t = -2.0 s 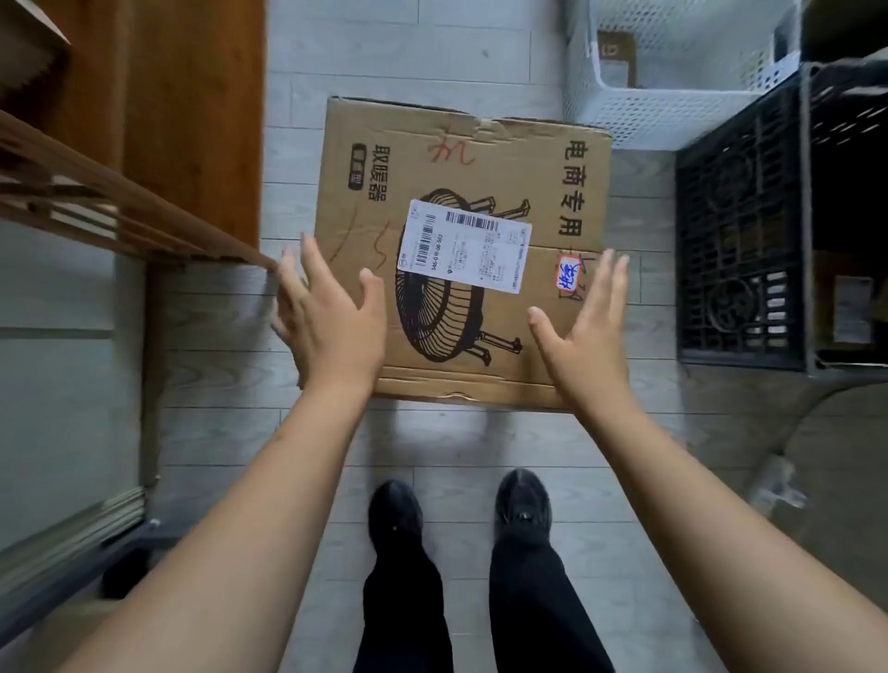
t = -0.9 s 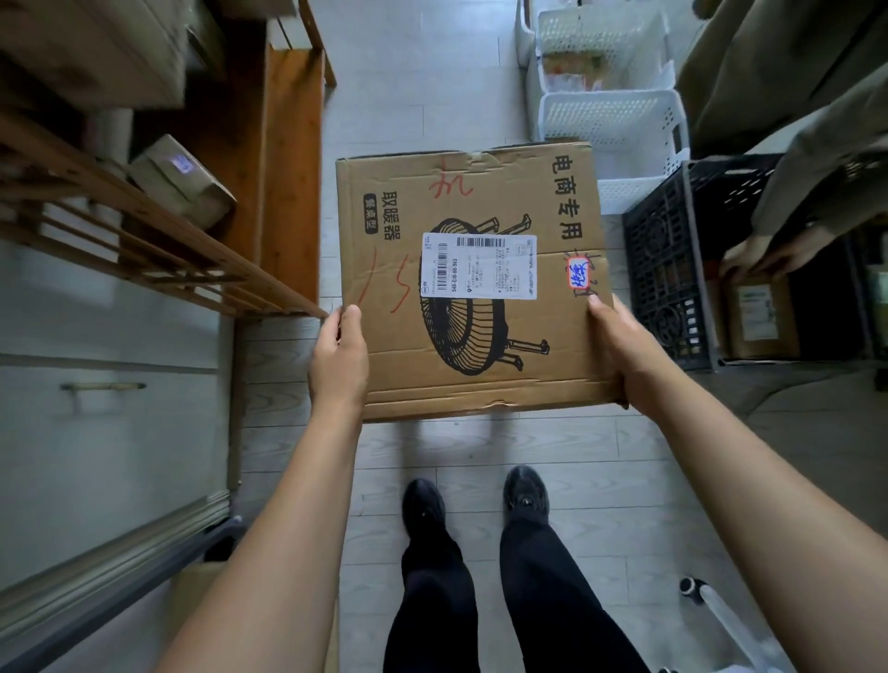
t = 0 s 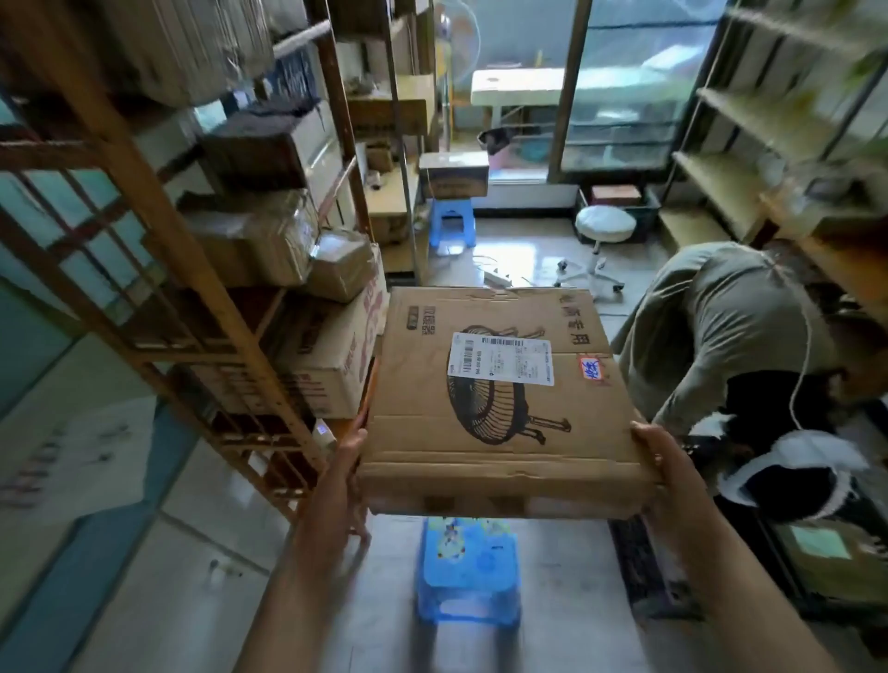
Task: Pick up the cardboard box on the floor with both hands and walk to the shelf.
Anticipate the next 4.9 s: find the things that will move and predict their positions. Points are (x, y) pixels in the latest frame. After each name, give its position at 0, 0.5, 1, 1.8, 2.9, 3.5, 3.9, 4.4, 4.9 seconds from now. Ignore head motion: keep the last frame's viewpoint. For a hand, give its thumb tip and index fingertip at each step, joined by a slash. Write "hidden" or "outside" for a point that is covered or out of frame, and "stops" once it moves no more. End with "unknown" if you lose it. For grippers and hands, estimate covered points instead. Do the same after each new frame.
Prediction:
flat brown cardboard box with heater drawing: (499, 395) (480, 325) (527, 267) (575, 152) (525, 71) (570, 43) (599, 38) (635, 42) (663, 46)
left hand: (367, 428)/(393, 414) (344, 361)/(367, 339) (424, 293)/(436, 271) (517, 167)/(509, 163) (481, 74)/(490, 74) (534, 41)/(539, 47) (565, 40)/(571, 39) (605, 31)/(612, 40) (631, 46)/(637, 45)
right hand: (625, 429)/(592, 422) (609, 344)/(574, 341) (627, 276)/(601, 274) (649, 150)/(627, 150) (566, 73)/(557, 76) (602, 51)/(592, 52) (619, 45)/(614, 46) (653, 55)/(652, 55) (686, 51)/(686, 50)

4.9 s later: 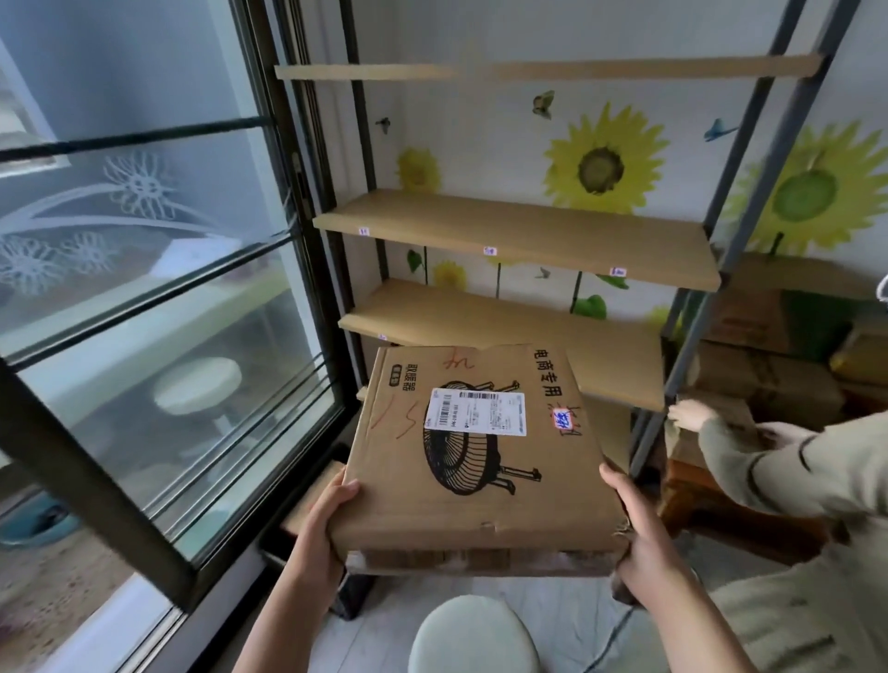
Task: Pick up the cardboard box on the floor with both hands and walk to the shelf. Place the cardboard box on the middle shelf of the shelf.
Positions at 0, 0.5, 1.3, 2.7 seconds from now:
flat brown cardboard box with heater drawing: (476, 452) (420, 359) (406, 314) (397, 304)
left hand: (364, 488)/(380, 476) (344, 375)/(356, 373) (344, 318)/(357, 320) (313, 292)/(308, 319)
right hand: (603, 468)/(587, 458) (491, 370)/(485, 371) (455, 330)/(455, 329) (451, 281)/(451, 302)

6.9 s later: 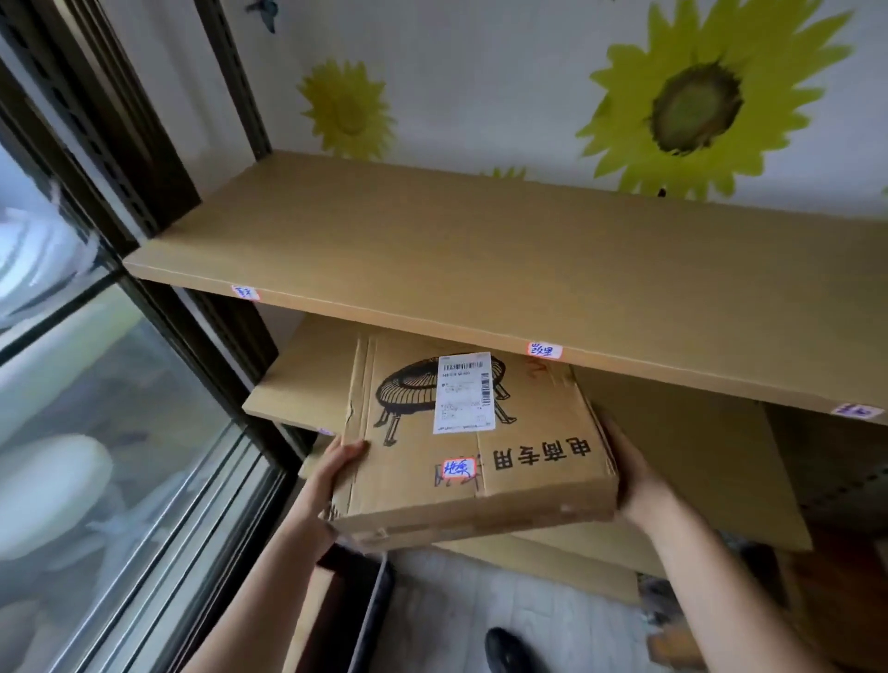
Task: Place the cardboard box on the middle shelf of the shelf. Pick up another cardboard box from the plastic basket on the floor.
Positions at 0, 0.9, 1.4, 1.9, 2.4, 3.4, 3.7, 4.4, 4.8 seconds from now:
flat brown cardboard box with heater drawing: (472, 433) (524, 405) (514, 418) (516, 411) (528, 393) stops
red and brown cardboard fruit box: (311, 613) (311, 613) (311, 613) (311, 613) (311, 613) (311, 613) (311, 613) (311, 621) (319, 650)
left hand: (367, 448)/(378, 439) (440, 363)/(444, 367) (434, 407)/(426, 390) (433, 409)/(424, 394) (306, 475)/(294, 464) outside outside outside outside
right hand: (585, 399)/(551, 426) (619, 393)/(621, 383) (597, 417)/(610, 417) (593, 416)/(613, 420) (405, 437)/(404, 402) (301, 623)/(300, 591) (306, 611)/(305, 580) (307, 576)/(318, 570) (320, 577)/(328, 584)

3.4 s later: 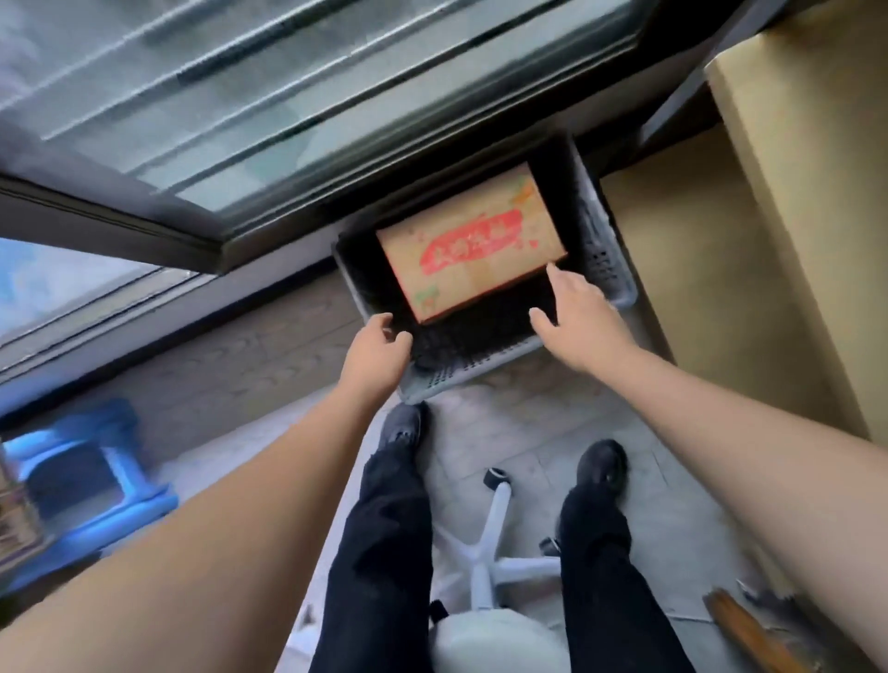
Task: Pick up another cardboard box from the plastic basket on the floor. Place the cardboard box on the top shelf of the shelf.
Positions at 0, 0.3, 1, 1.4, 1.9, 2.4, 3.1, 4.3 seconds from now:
red and brown cardboard fruit box: (472, 244) (472, 244) (471, 260) (464, 294) (489, 331) (529, 342) (577, 278) (803, 175)
left hand: (402, 334)/(388, 317) (417, 301)/(395, 289) (406, 267)/(394, 271) (391, 294)/(384, 301) (379, 304)/(376, 327) (304, 289)/(371, 304) unknown
right hand: (532, 305)/(554, 260) (518, 276)/(538, 240) (536, 234)/(543, 237) (564, 259)/(554, 270) (662, 288)/(639, 300) outside/(809, 330) unknown

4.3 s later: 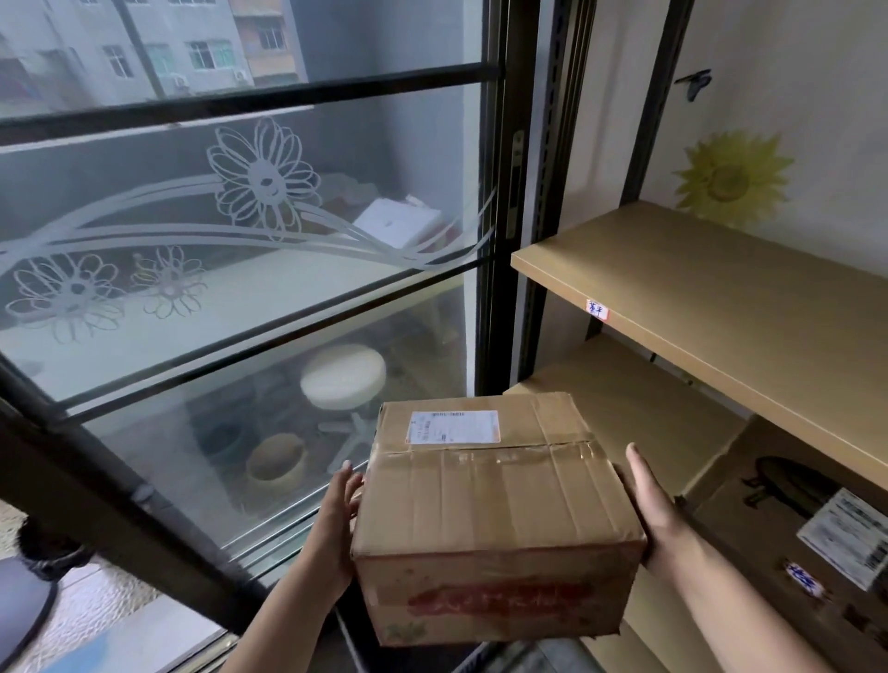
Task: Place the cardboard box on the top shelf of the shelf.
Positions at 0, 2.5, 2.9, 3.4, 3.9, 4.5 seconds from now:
red and brown cardboard fruit box: (495, 513) (534, 516) (524, 521) (478, 523) (469, 512) (435, 516)
left hand: (354, 463)/(383, 470) (360, 425)/(424, 460) (395, 460)/(430, 479) (374, 467)/(363, 450) (353, 455)/(368, 463) (332, 493)/(355, 509)
right hand: (625, 444)/(574, 479) (680, 432)/(634, 449) (639, 450)/(598, 470) (597, 501)/(583, 500) (595, 485)/(567, 483) (552, 485)/(548, 455)

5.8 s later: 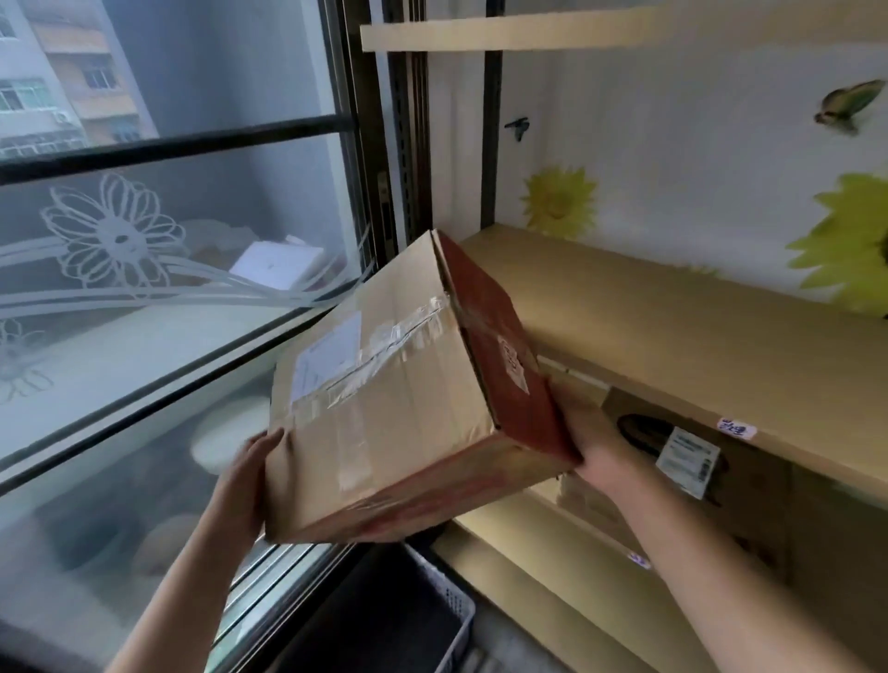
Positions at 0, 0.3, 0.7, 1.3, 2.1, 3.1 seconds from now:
red and brown cardboard fruit box: (413, 395) (488, 311) (693, 297) outside outside outside
left hand: (283, 429)/(297, 432) (347, 328)/(353, 342) (544, 230)/(559, 234) outside outside outside
right hand: (547, 376)/(518, 387) (637, 339)/(608, 353) (872, 365)/(812, 371) outside outside outside

